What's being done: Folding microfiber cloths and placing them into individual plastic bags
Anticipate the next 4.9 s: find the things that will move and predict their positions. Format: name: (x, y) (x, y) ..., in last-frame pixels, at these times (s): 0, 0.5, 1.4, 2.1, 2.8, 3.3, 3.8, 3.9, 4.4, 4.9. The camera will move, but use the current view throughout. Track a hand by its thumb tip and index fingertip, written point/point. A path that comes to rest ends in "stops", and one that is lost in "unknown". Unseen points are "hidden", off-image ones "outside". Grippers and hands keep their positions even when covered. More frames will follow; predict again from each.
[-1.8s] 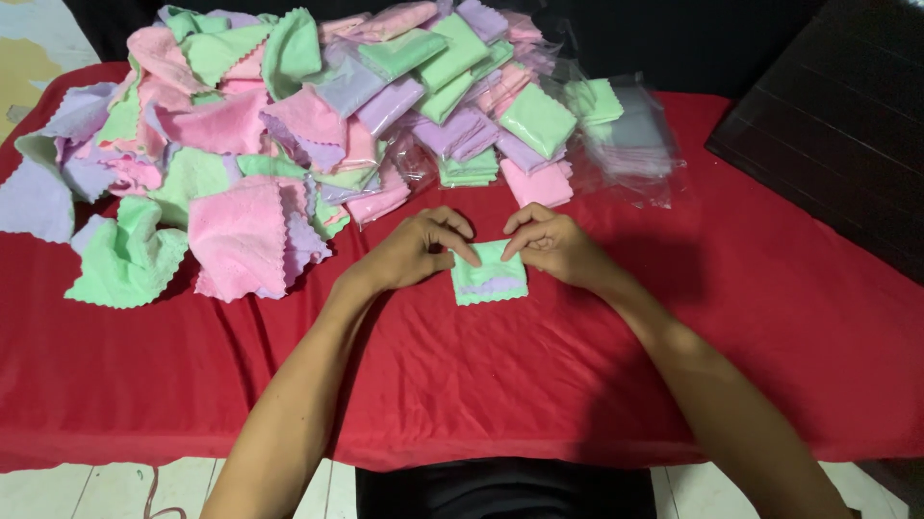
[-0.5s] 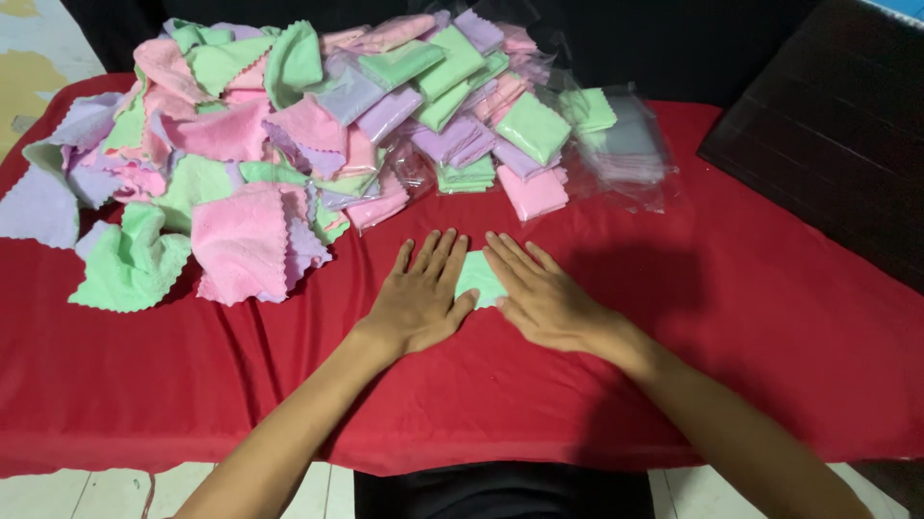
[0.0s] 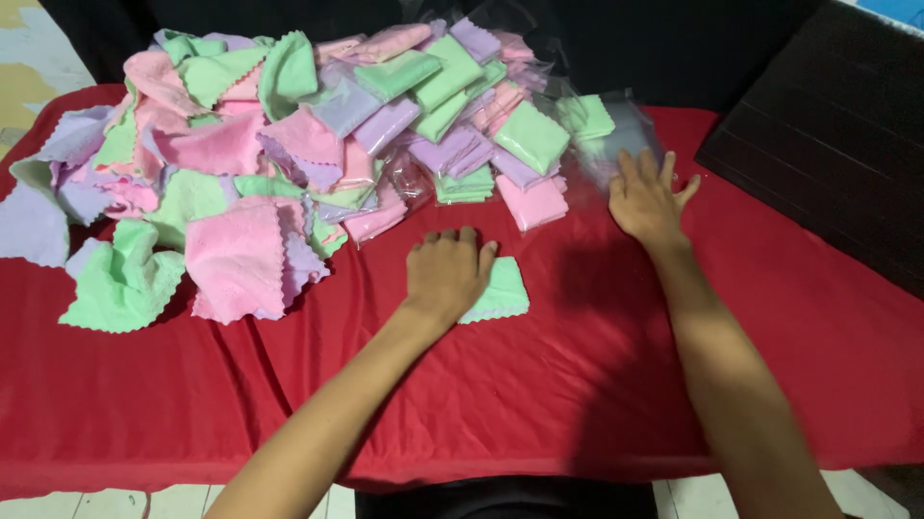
folded green microfiber cloth: (494, 291) (494, 291) (494, 291) (494, 291) (494, 291) (487, 286) (518, 252) (515, 261) (513, 290) (513, 290)
clear plastic bag: (624, 151) (679, 150) (562, 199) (521, 192) (483, 192) (430, 186) (440, 189) (442, 188) (446, 188) (470, 197)
left hand: (494, 252)/(469, 245) (508, 269)/(509, 251) (526, 180)/(516, 174) (478, 155)/(485, 158) (437, 145)/(449, 126) (370, 133)/(383, 108) (384, 135)/(380, 100) (389, 136)/(384, 99) (398, 138)/(394, 96) (431, 152)/(430, 104)
right hand: (618, 181)/(622, 159) (671, 185)/(673, 148) (598, 174)/(597, 175) (574, 190)/(542, 174) (501, 254)/(480, 209) (493, 278)/(500, 252) (517, 234)/(511, 228) (512, 246)/(508, 235) (497, 251)/(475, 228) (496, 250)/(474, 211)

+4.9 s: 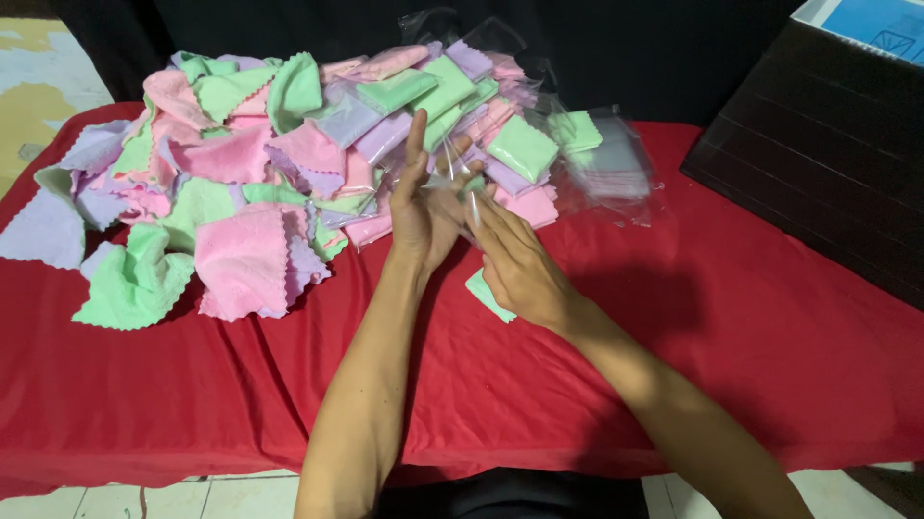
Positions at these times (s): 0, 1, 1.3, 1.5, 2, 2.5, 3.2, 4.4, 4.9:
folded green microfiber cloth: (500, 288) (500, 288) (507, 283) (509, 280) (503, 231) (505, 224) (511, 219) (484, 198) (489, 204)
clear plastic bag: (458, 195) (426, 181) (429, 183) (430, 186) (431, 189) (464, 181) (490, 201) stops
left hand: (424, 158)/(423, 115) (398, 137)/(387, 115) (399, 144)/(396, 105) (401, 150)/(396, 101) (434, 169)/(402, 104) (460, 169)/(453, 122) (488, 171)/(491, 133) (445, 164)/(461, 147) (433, 150)/(464, 146)
right hand: (485, 249)/(464, 212) (510, 250)/(520, 233) (501, 277)/(525, 276) (503, 275)/(512, 267) (512, 216)/(505, 208) (508, 208)/(507, 207) (515, 203)/(511, 198) (483, 246)/(472, 207) (483, 241)/(474, 204)

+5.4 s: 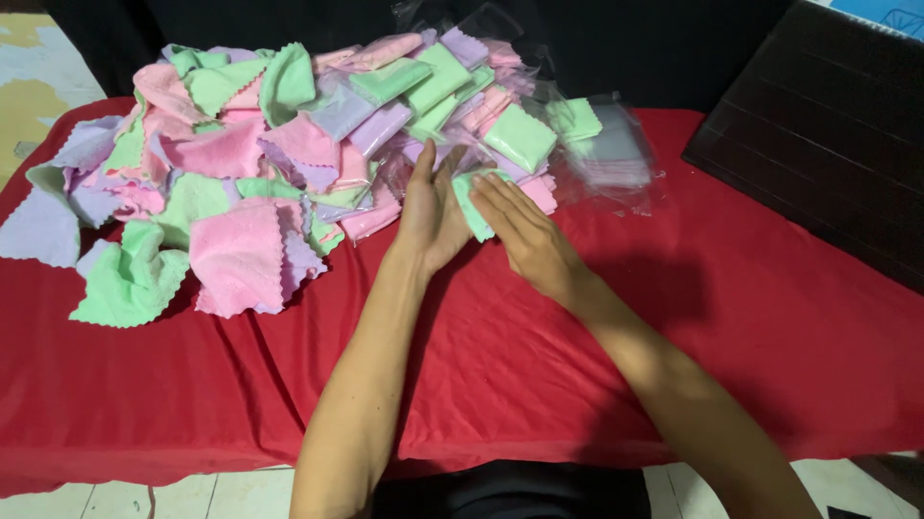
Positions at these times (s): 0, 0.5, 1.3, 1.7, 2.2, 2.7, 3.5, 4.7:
folded green microfiber cloth: (488, 203) (485, 208) (479, 211) (473, 210) (470, 203) (480, 192) (472, 196) (519, 215)
clear plastic bag: (485, 200) (483, 205) (479, 211) (473, 211) (474, 207) (484, 200) (487, 209) (522, 195)
left hand: (431, 145)/(467, 145) (410, 151)/(455, 145) (417, 153)/(466, 131) (396, 157)/(453, 135) (422, 159)/(480, 141) (443, 160)/(507, 149) (429, 161)/(468, 151) (507, 191)/(494, 210)
right hand: (494, 219)/(467, 197) (488, 225)/(462, 202) (485, 231)/(457, 212) (477, 236)/(457, 211) (464, 261)/(463, 196) (473, 253)/(469, 189) (494, 233)/(475, 184) (540, 179)/(533, 178)

